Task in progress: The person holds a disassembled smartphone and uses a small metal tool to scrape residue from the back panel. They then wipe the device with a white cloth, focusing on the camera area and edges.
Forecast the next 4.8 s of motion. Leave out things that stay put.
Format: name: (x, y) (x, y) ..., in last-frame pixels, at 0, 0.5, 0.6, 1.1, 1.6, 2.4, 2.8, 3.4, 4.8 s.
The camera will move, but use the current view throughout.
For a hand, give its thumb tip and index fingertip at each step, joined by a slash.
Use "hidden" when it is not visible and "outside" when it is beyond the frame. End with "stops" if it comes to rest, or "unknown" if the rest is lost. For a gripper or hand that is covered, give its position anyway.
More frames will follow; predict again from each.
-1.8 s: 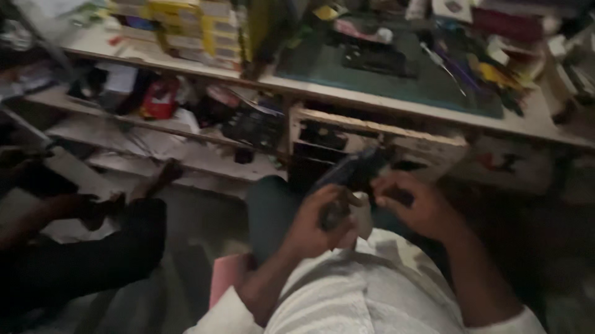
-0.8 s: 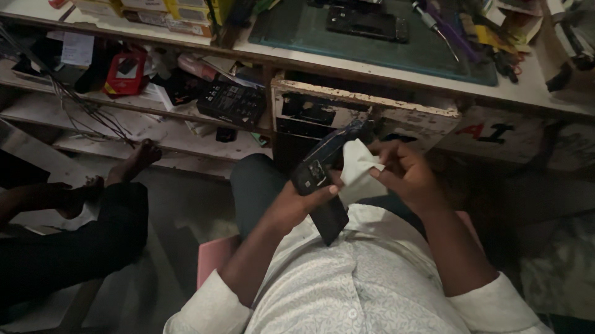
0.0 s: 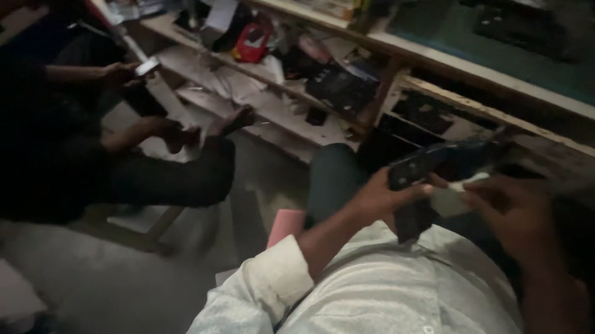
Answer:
black phone back panel: (411, 199) (412, 196) (414, 195) (419, 203) (417, 206) (415, 207) (419, 210) (437, 201) (438, 203)
white cloth: (454, 197) (453, 191) (463, 189) (452, 191) (448, 205) (476, 202) (461, 195) (471, 196) (466, 201)
left hand: (431, 189)/(439, 181) (435, 194)/(439, 182) (437, 199)/(440, 184) (442, 215)/(443, 191) (440, 217)/(441, 201) (378, 167)/(443, 163) (394, 180)/(442, 158) (426, 202)/(449, 153) (430, 203)/(450, 156)
right hand: (461, 200)/(465, 186) (471, 199)/(482, 194) (476, 194)/(488, 191) (460, 193)/(464, 181) (453, 205)/(455, 195) (467, 189)/(465, 181) (448, 189)/(451, 176) (452, 189)/(457, 177) (453, 189)/(459, 180)

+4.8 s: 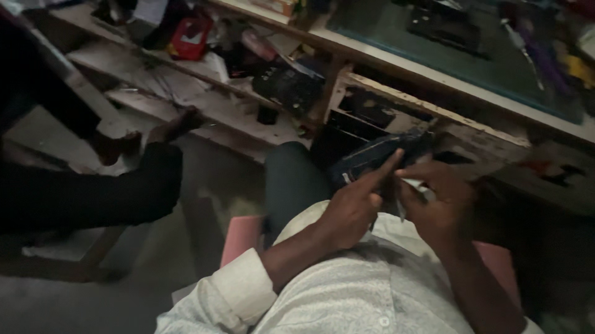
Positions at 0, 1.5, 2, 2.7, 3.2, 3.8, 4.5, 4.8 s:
black phone back panel: (386, 197) (384, 195) (379, 200) (373, 199) (373, 203) stops
white cloth: (411, 192) (409, 185) (412, 185) (404, 184) (402, 184) (409, 186) (401, 188) (399, 188)
left hand: (378, 198)/(394, 150) (375, 188)/(394, 153) (370, 187)/(391, 152) (367, 184)/(387, 149) (364, 184)/(390, 150) (340, 170)/(385, 167) (351, 182)/(392, 186) (353, 182)/(391, 187)
right hand: (400, 182)/(404, 172) (396, 182)/(401, 171) (393, 182)/(397, 169) (392, 182)/(396, 169) (390, 180)/(392, 170) (394, 184)/(396, 174) (388, 186)/(392, 174) (387, 186)/(392, 174)

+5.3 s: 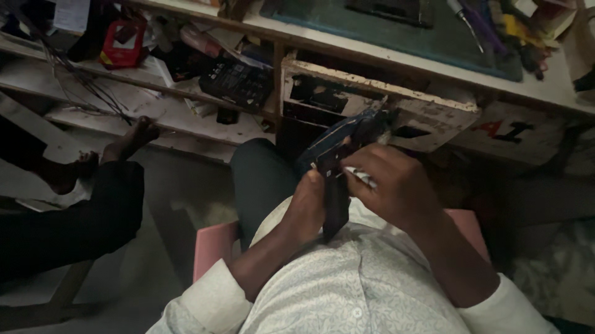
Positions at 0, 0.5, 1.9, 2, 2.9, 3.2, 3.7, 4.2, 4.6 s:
black phone back panel: (334, 197) (338, 197) (330, 195) (332, 195) (332, 194) (334, 194) (335, 193) (322, 183) (320, 167)
white cloth: (361, 175) (365, 177) (369, 177) (370, 175) (362, 177) (364, 172) (365, 171) (380, 171) (358, 209)
left hand: (311, 173)/(351, 169) (313, 174)/(350, 166) (294, 159)/(345, 156) (299, 163)/(345, 158) (302, 162)/(340, 158) (302, 161)/(342, 157) (302, 161)/(341, 163) (270, 145)/(334, 135) (297, 145)/(317, 120)
right hand: (349, 176)/(351, 162) (353, 179)/(353, 164) (352, 179)/(350, 168) (351, 178)/(350, 166) (346, 180)/(348, 167) (346, 178)/(348, 165) (348, 178)/(348, 165) (379, 178)/(374, 172) (334, 226)/(345, 199)

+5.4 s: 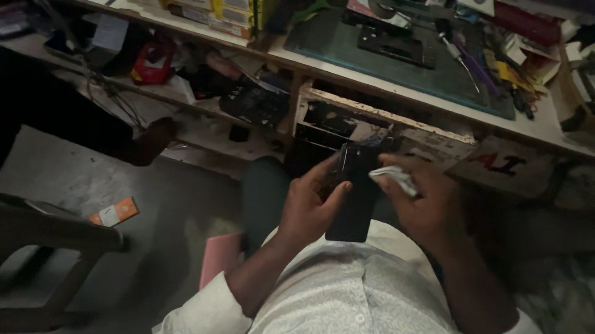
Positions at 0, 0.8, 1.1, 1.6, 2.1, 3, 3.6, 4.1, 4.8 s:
black phone back panel: (353, 195) (362, 209) (359, 200) (356, 164) (321, 43) (338, 49) stops
white cloth: (395, 178) (388, 169) (414, 177) (404, 166) hidden hidden (459, 70) (402, 193) (396, 197)
opened smartphone body: (396, 46) (396, 46) (396, 46) (396, 46) (396, 46) (397, 40) (424, 59) (353, 172) (337, 207)
left hand: (349, 186)/(345, 155) (356, 203)/(354, 170) (349, 190)/(347, 165) (331, 172)/(324, 146) (353, 202)/(352, 186) (349, 220)/(350, 208) (352, 214)/(352, 199) (341, 197)/(336, 160) (321, 177)/(342, 180)
right hand: (384, 183)/(387, 168) (375, 168)/(379, 161) (417, 164)/(415, 157) (373, 164)/(378, 162) (335, 55)/(348, 50) (418, 72)/(426, 42) (431, 95)/(448, 51) (372, 219)/(378, 166) (399, 187)/(393, 162)

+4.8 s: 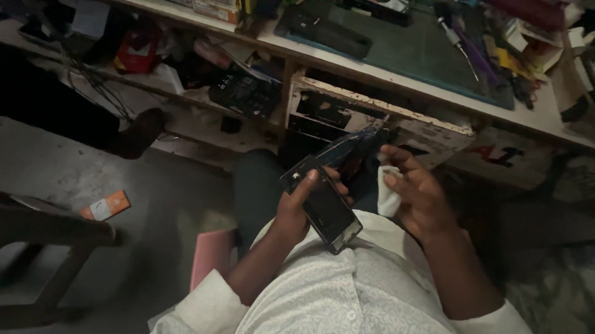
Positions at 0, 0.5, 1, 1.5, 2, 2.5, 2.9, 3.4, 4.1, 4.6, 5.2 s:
white cloth: (389, 190) (376, 175) (366, 181) (361, 185) (351, 172) (314, 177) (314, 181) (314, 185) (314, 184) (312, 187) (312, 190)
opened smartphone body: (322, 205) (329, 209) (328, 207) (327, 208) (308, 208) (300, 214) (298, 216) (304, 217) (308, 225) (313, 230) (315, 231)
left hand: (311, 171)/(334, 174) (325, 180)/(347, 179) (327, 180)/(350, 174) (318, 177)/(348, 174) (261, 169)/(331, 159) (278, 168)/(333, 181) (282, 171)/(336, 180) (284, 171)/(336, 183) (285, 173)/(335, 190) (285, 174)/(333, 186) (285, 175)/(332, 186)
right hand: (391, 180)/(385, 155) (379, 176)/(392, 164) (372, 185)/(375, 176) (359, 184)/(354, 174) (343, 178)/(343, 170) (311, 183)/(308, 171) (315, 187)/(308, 173) (315, 191)/(310, 176) (314, 193)/(310, 177) (313, 196)/(310, 181) (312, 197)/(310, 183)

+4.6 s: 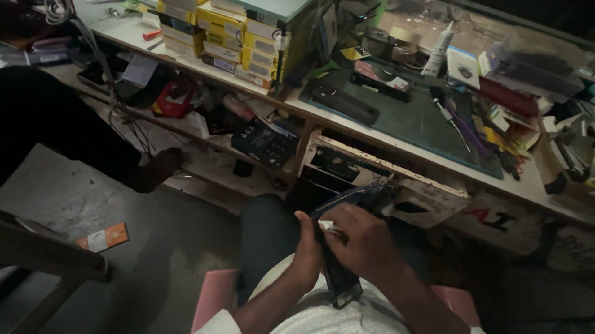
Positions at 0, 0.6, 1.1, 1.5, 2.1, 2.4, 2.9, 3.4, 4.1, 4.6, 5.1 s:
right hand: (328, 235)/(327, 220) (327, 235)/(326, 222) (328, 233)/(327, 221) (327, 234)/(326, 221) (326, 233)/(326, 222) (325, 228)/(327, 218) (327, 226)/(327, 215) (328, 233)/(327, 221) (328, 239)/(325, 223) (331, 242)/(326, 223) (331, 247)/(326, 226)

